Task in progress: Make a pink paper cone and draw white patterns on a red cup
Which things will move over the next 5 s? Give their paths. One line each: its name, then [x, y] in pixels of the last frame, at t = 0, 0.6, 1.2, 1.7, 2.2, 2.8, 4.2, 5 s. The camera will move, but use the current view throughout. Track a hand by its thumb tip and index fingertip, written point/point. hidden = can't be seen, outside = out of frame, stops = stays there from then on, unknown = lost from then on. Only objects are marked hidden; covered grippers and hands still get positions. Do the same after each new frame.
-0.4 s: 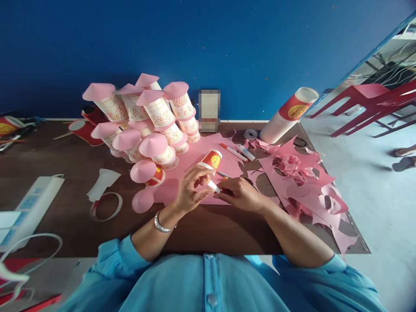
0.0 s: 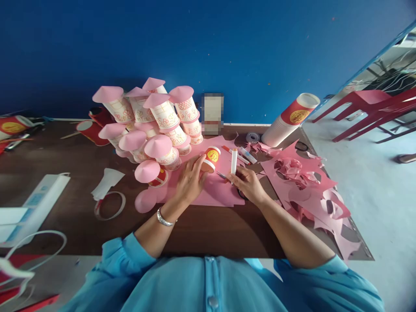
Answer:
red paper cup with yellow emblem: [210, 160] [220, 165] [227, 170] [210, 177] [225, 175] [221, 180] [217, 166] [218, 170]
white marker with orange end: [234, 163] [248, 174] [244, 173] [237, 179] [245, 178] [237, 180] [245, 189] [249, 196]
left hand: [206, 171]/[206, 156] [211, 176]/[206, 176] [214, 182]/[216, 166] [215, 181]/[218, 173] [211, 168]/[212, 163] [225, 192]/[225, 172] [225, 180]/[220, 166] [225, 182]/[224, 165]
right hand: [224, 174]/[230, 182] [233, 175]/[237, 159] [222, 191]/[237, 156] [217, 194]/[230, 161] [221, 190]/[238, 163] [215, 189]/[229, 165] [228, 181]/[227, 179] [234, 186]/[234, 184]

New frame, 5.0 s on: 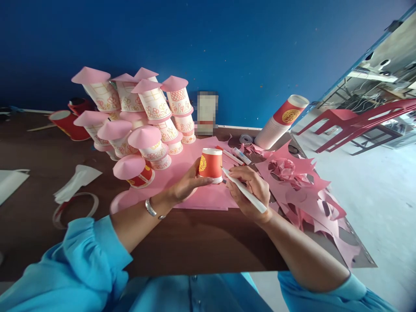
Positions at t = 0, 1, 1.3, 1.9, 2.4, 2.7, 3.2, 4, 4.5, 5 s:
white marker with orange end: [246, 192] [244, 200] [242, 204] [238, 207] [238, 206] [237, 211] stops
left hand: [218, 180]/[218, 163] [210, 170]/[215, 160] [211, 168]/[215, 161] [210, 166]/[216, 163] [208, 163]/[210, 166] [210, 167]/[211, 166] stops
right hand: [229, 182]/[229, 178] [223, 188]/[224, 184] [222, 191]/[222, 190] [220, 192]/[219, 191] [218, 193]/[216, 192] [218, 195]/[216, 197] stops

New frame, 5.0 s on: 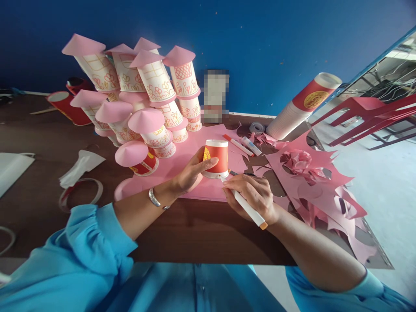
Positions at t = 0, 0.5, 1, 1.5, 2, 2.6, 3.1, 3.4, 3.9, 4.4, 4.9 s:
left hand: [218, 159]/[219, 156] [218, 158]/[219, 156] [218, 159]/[219, 155] [219, 159]/[220, 155] [219, 159]/[220, 156] [219, 159]/[219, 156] [219, 160]/[219, 155] [220, 161]/[219, 157] [220, 162]/[218, 158] [212, 152]/[219, 153] [217, 156]/[221, 157]

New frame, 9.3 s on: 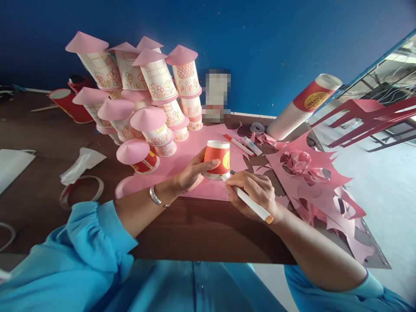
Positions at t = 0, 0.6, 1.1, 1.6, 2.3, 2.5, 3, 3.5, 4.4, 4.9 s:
left hand: [221, 161]/[222, 156] [219, 158]/[224, 155] [216, 155]/[220, 153] [215, 155]/[221, 152] [217, 157]/[224, 154] stops

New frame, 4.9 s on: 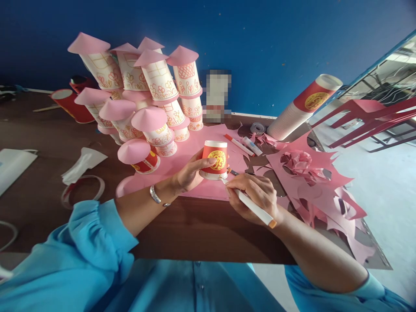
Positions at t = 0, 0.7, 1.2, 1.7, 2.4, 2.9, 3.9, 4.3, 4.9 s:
white marker with orange end: [251, 205] [250, 204] [261, 201] [250, 197] [250, 202] stops
right hand: [229, 184]/[228, 192] [228, 185]/[228, 193] [234, 183]/[231, 181] [231, 184]/[227, 180] [231, 184]/[230, 190] [230, 181]/[229, 188] [234, 181]/[232, 189] stops

